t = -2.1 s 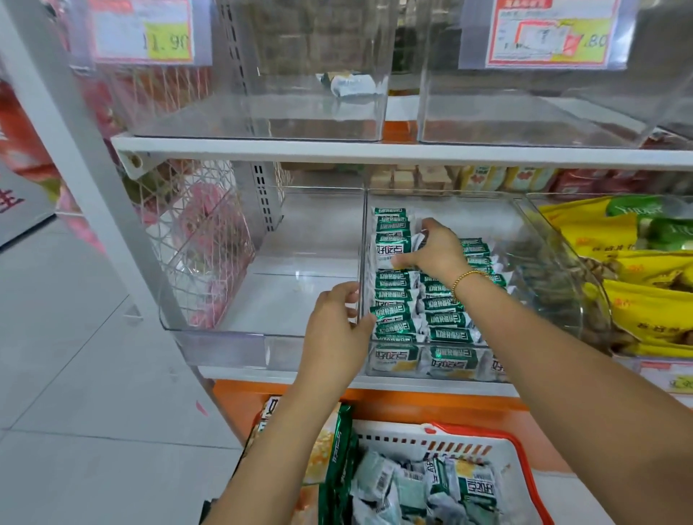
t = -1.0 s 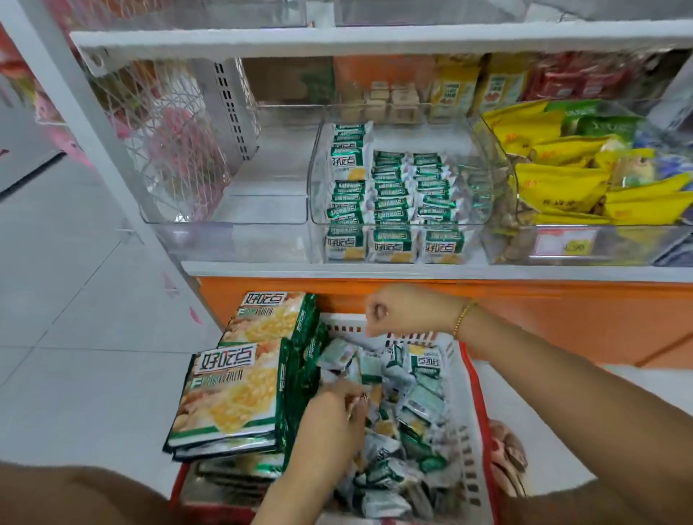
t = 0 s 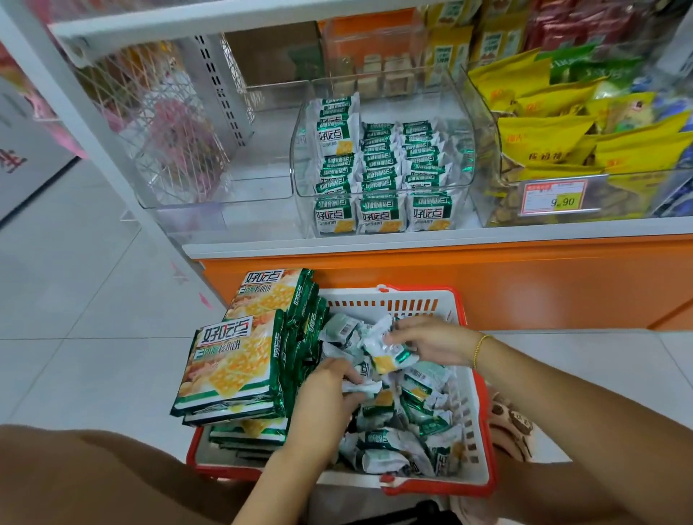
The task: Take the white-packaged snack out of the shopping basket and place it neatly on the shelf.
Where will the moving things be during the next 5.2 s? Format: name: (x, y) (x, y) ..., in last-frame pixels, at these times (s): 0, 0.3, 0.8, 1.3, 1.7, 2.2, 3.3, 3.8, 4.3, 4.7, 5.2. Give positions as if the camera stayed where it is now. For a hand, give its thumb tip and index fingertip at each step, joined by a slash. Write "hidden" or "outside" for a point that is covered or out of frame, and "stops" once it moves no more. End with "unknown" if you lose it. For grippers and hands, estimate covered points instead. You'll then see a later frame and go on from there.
small white-green cracker packet: (388, 349) (399, 339) (379, 277) (365, 262) (343, 178) (346, 114) (334, 152) stops
small white-green cracker packet: (362, 386) (371, 360) (346, 282) (371, 284) (339, 193) (342, 102) (334, 135) stops
small white-green cracker packet: hidden hidden hidden hidden hidden hidden hidden hidden (381, 414) (381, 346) (388, 317)
small white-green cracker packet: hidden hidden hidden hidden hidden hidden hidden (383, 457) (391, 461) (397, 462) (398, 430)
left hand: (366, 386)/(358, 378) (370, 366)/(372, 356) (343, 288)/(341, 274) (359, 254)/(359, 254) (331, 177)/(342, 181) (307, 155)/(292, 153) (303, 220)/(298, 230) (376, 427)/(352, 433) (394, 473)/(384, 451) (403, 476)/(400, 447) (406, 440)/(394, 440)
right hand: (381, 344)/(377, 341) (394, 330)/(383, 320) (375, 265)/(360, 271) (347, 242)/(337, 238) (356, 183)/(348, 187) (341, 125)/(359, 98) (331, 140)/(338, 147) (401, 413)/(394, 395) (386, 432)/(403, 419) (385, 351)/(388, 334) (394, 325)/(389, 316)

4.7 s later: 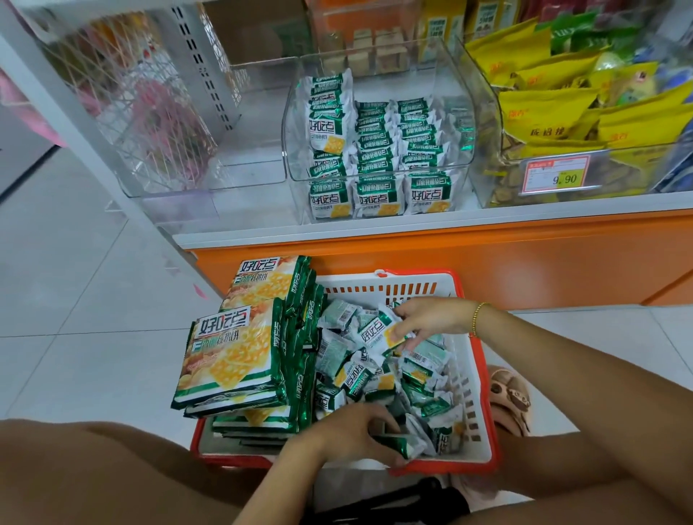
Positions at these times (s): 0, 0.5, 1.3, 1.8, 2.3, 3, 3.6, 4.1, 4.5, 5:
small white-green cracker packet: (381, 331) (388, 302) (372, 222) (347, 178) (312, 139) (313, 111) (326, 153) (329, 148) (323, 144) (322, 158)
small white-green cracker packet: (401, 445) (401, 414) (347, 263) (325, 186) (309, 152) (312, 96) (327, 136) (329, 135) (323, 134) (320, 142)
left hand: (408, 458)/(403, 430) (410, 423)/(397, 423) (358, 274)/(364, 268) (360, 177)/(339, 208) (321, 138)/(295, 161) (314, 120)/(300, 115) (319, 153)/(316, 128) (319, 130)/(320, 108) (311, 193)/(329, 153) (338, 163)/(332, 176)
right hand: (386, 336)/(388, 319) (394, 310)/(388, 301) (387, 228)/(372, 229) (354, 188)/(355, 212) (328, 154)/(325, 168) (331, 128)/(337, 125) (327, 169)/(346, 148) (325, 162)/(339, 122) (327, 162)/(348, 109) (355, 131)/(366, 132)

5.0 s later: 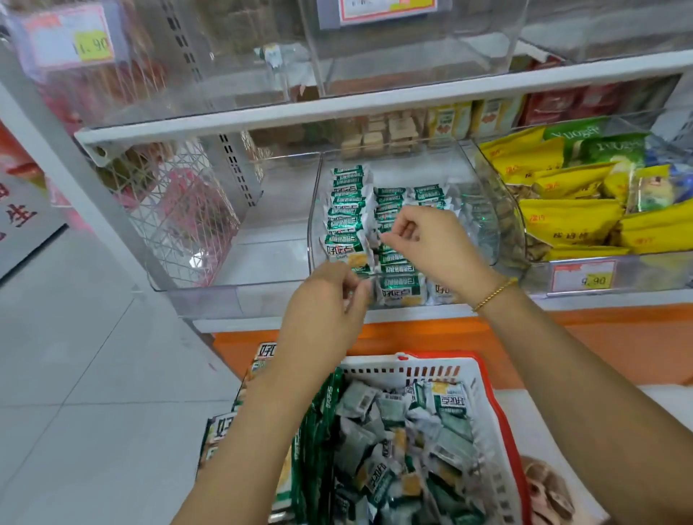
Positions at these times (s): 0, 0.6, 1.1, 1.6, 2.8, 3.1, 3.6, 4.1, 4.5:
small white-green cracker packet: hidden (437, 435) (429, 445) (408, 378) (380, 242) (401, 238) (378, 259) (348, 272) (341, 251)
small white-green cracker packet: hidden (379, 468) (400, 485) (394, 426) (349, 248) (389, 229) (370, 244) (347, 257) (342, 240)
left hand: (367, 276)/(361, 286) (361, 488)/(369, 469) (400, 500)/(371, 480) (404, 444)/(375, 432) (373, 261)/(362, 266) (332, 234)/(339, 209) (338, 237)/(342, 214) (347, 227)/(343, 215) (385, 282)/(358, 231)
right hand: (381, 236)/(391, 236) (452, 456)/(456, 435) (447, 464)/(434, 428) (419, 389)/(400, 377) (375, 251)/(370, 259) (393, 242)/(384, 212) (370, 260)/(360, 229) (342, 270)/(337, 227) (357, 255)/(346, 241)

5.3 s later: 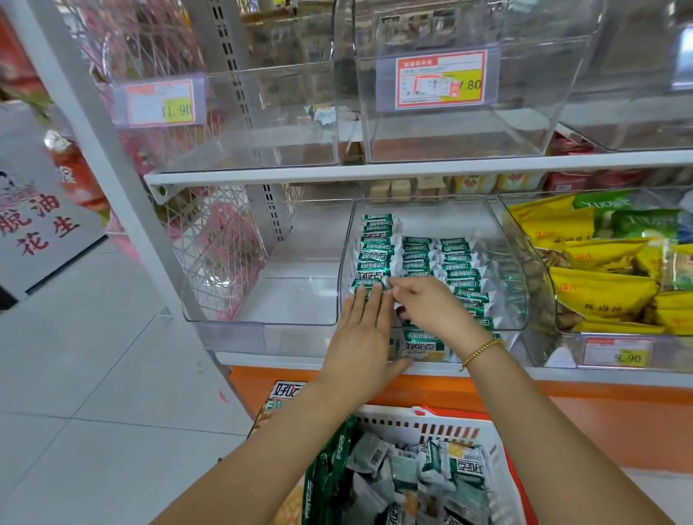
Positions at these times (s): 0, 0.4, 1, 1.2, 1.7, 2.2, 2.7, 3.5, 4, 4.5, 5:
small white-green cracker packet: (369, 288) (370, 295) (369, 318) stops
small white-green cracker packet: hidden hidden (447, 502) (449, 523) (446, 515) (426, 460) (400, 392) (444, 227) (419, 233) stops
small white-green cracker packet: hidden hidden outside outside outside (436, 498) (404, 409) (449, 219) (420, 219) stops
left hand: (416, 346)/(391, 278) (411, 344)/(390, 297) outside outside outside (426, 499)/(427, 494) (402, 404)/(391, 391) (349, 280)/(343, 262) (339, 283)/(344, 259) (340, 284)/(338, 261) (408, 425)/(399, 449)
right hand: (394, 285)/(385, 278) (402, 284)/(419, 304) (457, 514)/(473, 515) outside outside (439, 484)/(417, 438) (402, 433)/(391, 366) (428, 233)/(455, 234) (414, 241)/(433, 229) (422, 238)/(450, 219) (438, 385)/(456, 379)

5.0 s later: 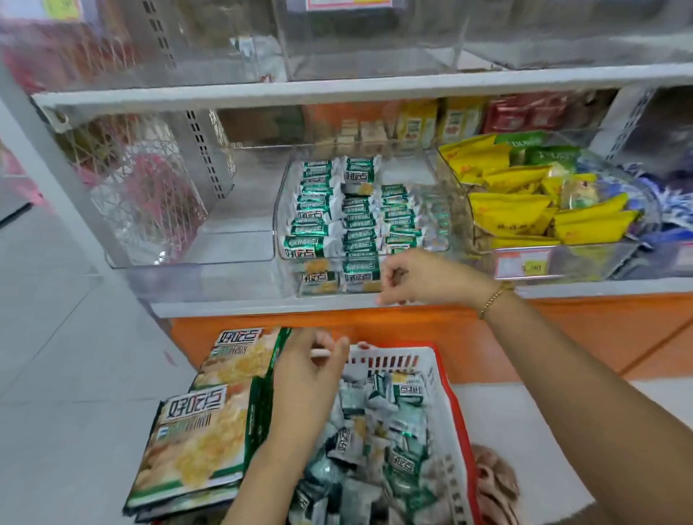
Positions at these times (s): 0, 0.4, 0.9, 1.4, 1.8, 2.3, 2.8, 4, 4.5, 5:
small white-green cracker packet: (407, 388) (405, 389) (399, 389) (397, 395) (383, 382) (364, 321) (357, 249) (363, 198) stops
small white-green cracker packet: hidden (350, 439) (350, 432) (370, 435) (371, 435) (378, 357) (364, 277) (364, 187) stops
left hand: (343, 340)/(335, 360) (360, 457)/(357, 453) (353, 446)/(329, 427) (377, 438)/(355, 442) (382, 448)/(363, 444) (390, 376)/(387, 375) (382, 296)/(387, 292) (367, 194)/(367, 160) (315, 181)/(292, 159) (321, 199)/(313, 192)
right hand: (371, 304)/(387, 297) (414, 395)/(406, 372) (419, 387)/(410, 373) (404, 406)/(404, 371) (384, 392)/(387, 371) (359, 336)/(364, 300) (372, 246)/(377, 244) (380, 192)/(405, 167) (358, 200)/(370, 161) (362, 179)/(380, 162)

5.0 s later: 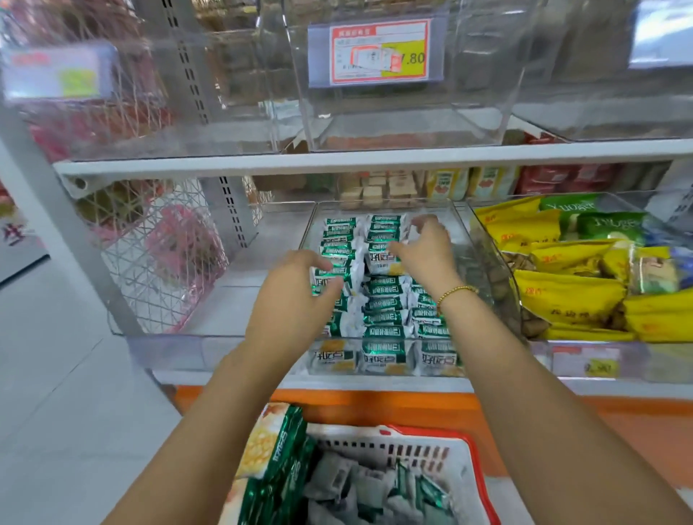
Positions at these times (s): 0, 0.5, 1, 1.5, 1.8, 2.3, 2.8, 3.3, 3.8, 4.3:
small white-green cracker packet: hidden hidden (403, 483) (395, 486) (382, 490) (402, 479) (416, 415) (432, 454) (403, 439) (393, 362)
small white-green cracker packet: hidden hidden hidden hidden hidden (378, 506) (378, 469) (380, 468) (382, 466) (372, 368)
left hand: (340, 273)/(331, 264) (366, 486)/(369, 488) (359, 506)/(367, 447) (365, 524)/(370, 473) outside/(381, 517) (365, 472)/(397, 477) (385, 481)/(383, 470) unknown
right hand: (388, 243)/(408, 224) (395, 463)/(396, 458) (420, 475)/(422, 462) (389, 474)/(418, 469) (372, 493)/(396, 480) (388, 476)/(384, 474) (415, 419)/(401, 401) (446, 465)/(403, 425) (402, 434)/(390, 427) (395, 390)/(374, 353)

